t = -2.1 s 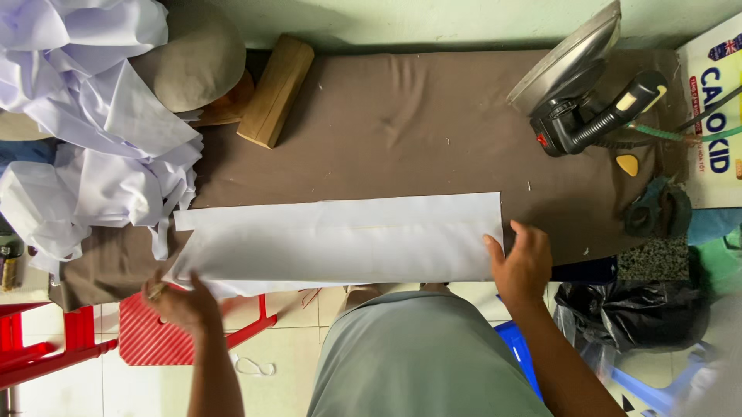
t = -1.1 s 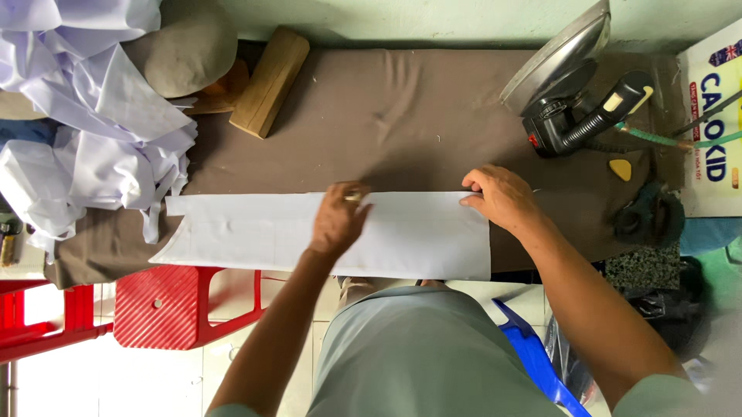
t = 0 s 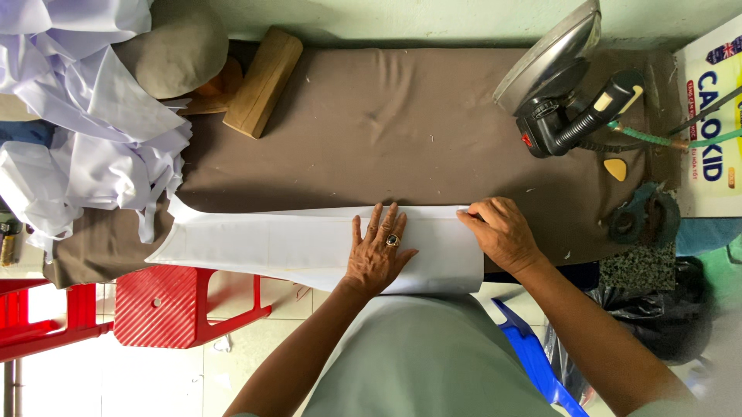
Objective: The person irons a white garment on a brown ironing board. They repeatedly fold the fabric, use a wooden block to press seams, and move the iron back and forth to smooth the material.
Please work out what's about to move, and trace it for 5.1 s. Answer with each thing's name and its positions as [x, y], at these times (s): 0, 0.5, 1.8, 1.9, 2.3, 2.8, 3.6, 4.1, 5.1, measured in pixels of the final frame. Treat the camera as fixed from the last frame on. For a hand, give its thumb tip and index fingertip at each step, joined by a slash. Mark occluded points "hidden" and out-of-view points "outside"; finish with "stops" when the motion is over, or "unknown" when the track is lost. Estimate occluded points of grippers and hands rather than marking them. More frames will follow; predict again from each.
steam iron: [559, 89] [559, 89] [559, 89] [559, 89] [559, 89] [559, 89] [523, 243] [498, 220] [481, 209]
left hand: [417, 251]/[404, 215] [423, 250]/[406, 214] [457, 251]/[457, 208] [459, 249]/[458, 209] [458, 245]/[461, 209] [458, 250]/[459, 213] [460, 249]/[459, 213] [437, 256]/[426, 221] [389, 243]/[358, 212]
right hand: [469, 213]/[461, 218] [469, 214]/[461, 218] [468, 238]/[468, 210] [472, 236]/[469, 209] [632, 193]/[673, 189] [552, 135]/[587, 116] [505, 220]/[529, 224] [477, 208]/[498, 204] [455, 222]/[484, 212]

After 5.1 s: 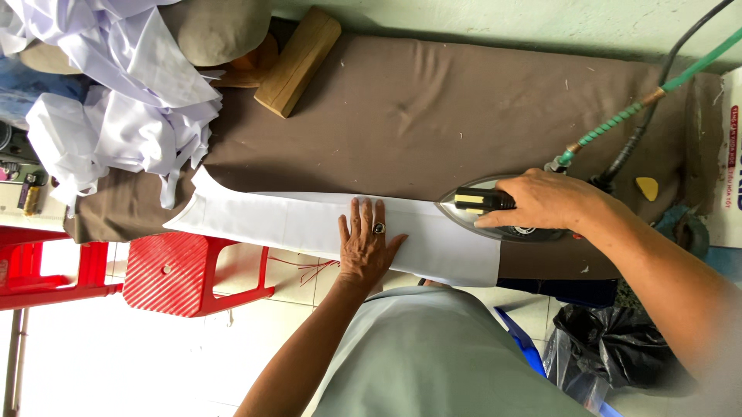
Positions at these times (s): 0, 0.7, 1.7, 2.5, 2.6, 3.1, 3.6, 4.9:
steam iron: [508, 211] [463, 202] [497, 205] [447, 199] [441, 197] [436, 198] [405, 195] [374, 194]
left hand: [406, 236]/[379, 202] [384, 231]/[354, 199] [397, 228]/[379, 190] [361, 219]/[345, 197] [330, 205]/[311, 207] [309, 195]/[305, 203] [306, 196]/[303, 204] [329, 198]/[311, 186]
right hand: [479, 221]/[509, 215] [446, 212]/[464, 202] [489, 215]/[509, 214] [430, 198]/[453, 198] [425, 201]/[447, 199] [421, 198]/[439, 195] [389, 198]/[410, 198] [361, 197]/[374, 194]

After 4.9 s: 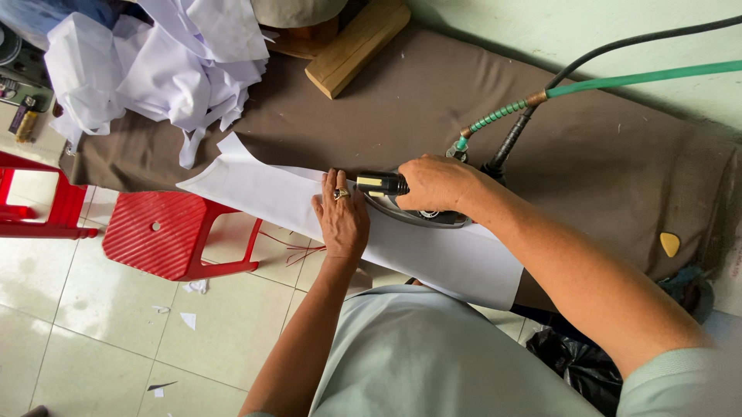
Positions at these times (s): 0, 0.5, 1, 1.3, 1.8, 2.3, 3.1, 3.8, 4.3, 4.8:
steam iron: [417, 198] [491, 217] [513, 225] [512, 224] [511, 226] [448, 209] [501, 231] [533, 239] [555, 188] [584, 145]
wooden block: [357, 46] [357, 46] [357, 46] [357, 46] [357, 46] [357, 46] [381, 57] [391, 197] [468, 223] [510, 237]
left hand: [360, 189]/[343, 173] [389, 193]/[332, 165] [390, 194]/[333, 165] unknown
right hand: [403, 198]/[416, 197] [482, 225]/[502, 229] [507, 235]/[524, 234] [507, 235]/[526, 236] [505, 234]/[524, 231] [426, 211]/[450, 213] [494, 239]/[509, 242] [530, 239]/[549, 246] [559, 176]/[578, 191] [597, 166]/[612, 168]

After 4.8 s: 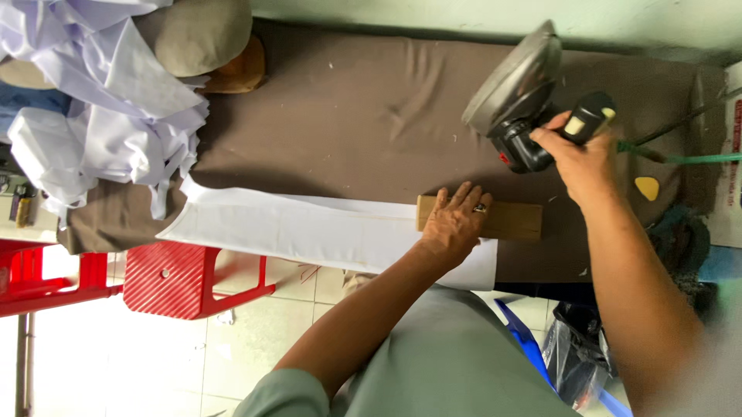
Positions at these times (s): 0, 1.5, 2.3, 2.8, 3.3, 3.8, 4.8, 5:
white fabric piece: [332, 233] [318, 232] [304, 229] [313, 233] [315, 233] [322, 235] [338, 232] [338, 232]
steam iron: [530, 109] [536, 131] stops
left hand: [475, 240]/[487, 196] [184, 195]/[171, 192] [167, 188]/[166, 194] [192, 193]/[184, 181] [190, 194]/[179, 182] [205, 205]/[200, 190] [253, 196]/[189, 185] [250, 199]/[185, 187]
right hand: [536, 130]/[550, 129] [273, 245]/[254, 204] [239, 245]/[217, 202] [236, 248]/[218, 208] [207, 241]/[201, 205] [204, 224]/[214, 206] [329, 254]/[325, 209] [441, 220]/[453, 194]

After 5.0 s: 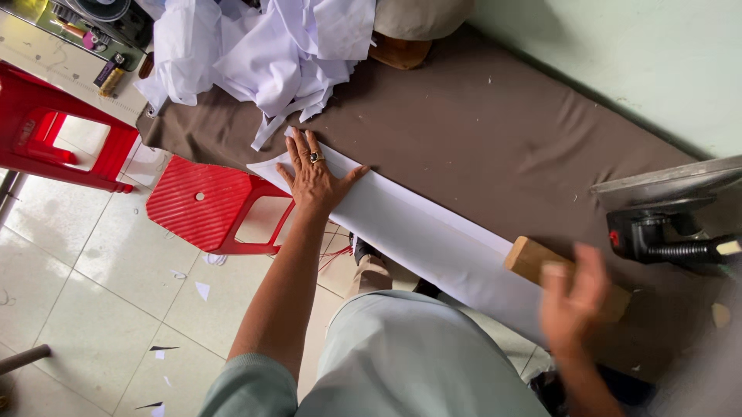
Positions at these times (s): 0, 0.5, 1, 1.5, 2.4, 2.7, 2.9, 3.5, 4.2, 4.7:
steam iron: [665, 214] [623, 167] [479, 214] [436, 193] [339, 146] [332, 143] [355, 155] [454, 214] [462, 222] [522, 154]
left hand: [366, 168]/[307, 130] [367, 164]/[307, 130] [367, 167]/[308, 129] [346, 161]/[303, 128] [279, 156]/[262, 118] [283, 152]/[266, 116] [301, 138]/[291, 119] [336, 155]/[302, 125] [340, 159]/[303, 124] [339, 160]/[302, 124]
right hand: [548, 267]/[574, 249] [621, 167]/[630, 175] [454, 193]/[489, 199] [396, 174]/[438, 178] [283, 119]/[330, 124] [277, 112]/[326, 127] [305, 131]/[350, 138] [426, 197]/[462, 201] [439, 206]/[469, 209] [536, 174]/[544, 170]

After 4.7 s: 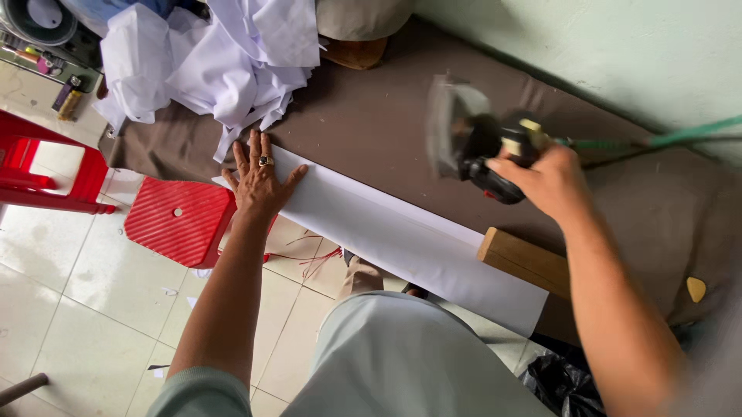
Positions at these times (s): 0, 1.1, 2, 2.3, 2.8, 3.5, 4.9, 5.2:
white fabric piece: [383, 231] [383, 231] [388, 229] [394, 244] [402, 256] stops
steam iron: [483, 145] [506, 158] [506, 158] [506, 158] [496, 189] [420, 219] [430, 227] [494, 259]
wooden block: [533, 264] [337, 176] [290, 153] stops
left hand: [306, 166]/[265, 133] [253, 146]/[248, 126] [425, 256]/[396, 223] [528, 308]/[505, 264] [568, 325]/[540, 264] [571, 327]/[540, 265] [564, 314]/[543, 261] [582, 330]/[560, 311]
right hand: [498, 164]/[506, 160] [321, 189]/[314, 159] [485, 314]/[496, 261] [539, 260]/[570, 219] [488, 167]/[509, 194] [372, 199]/[418, 213] [385, 208]/[430, 222] [457, 246]/[501, 253]

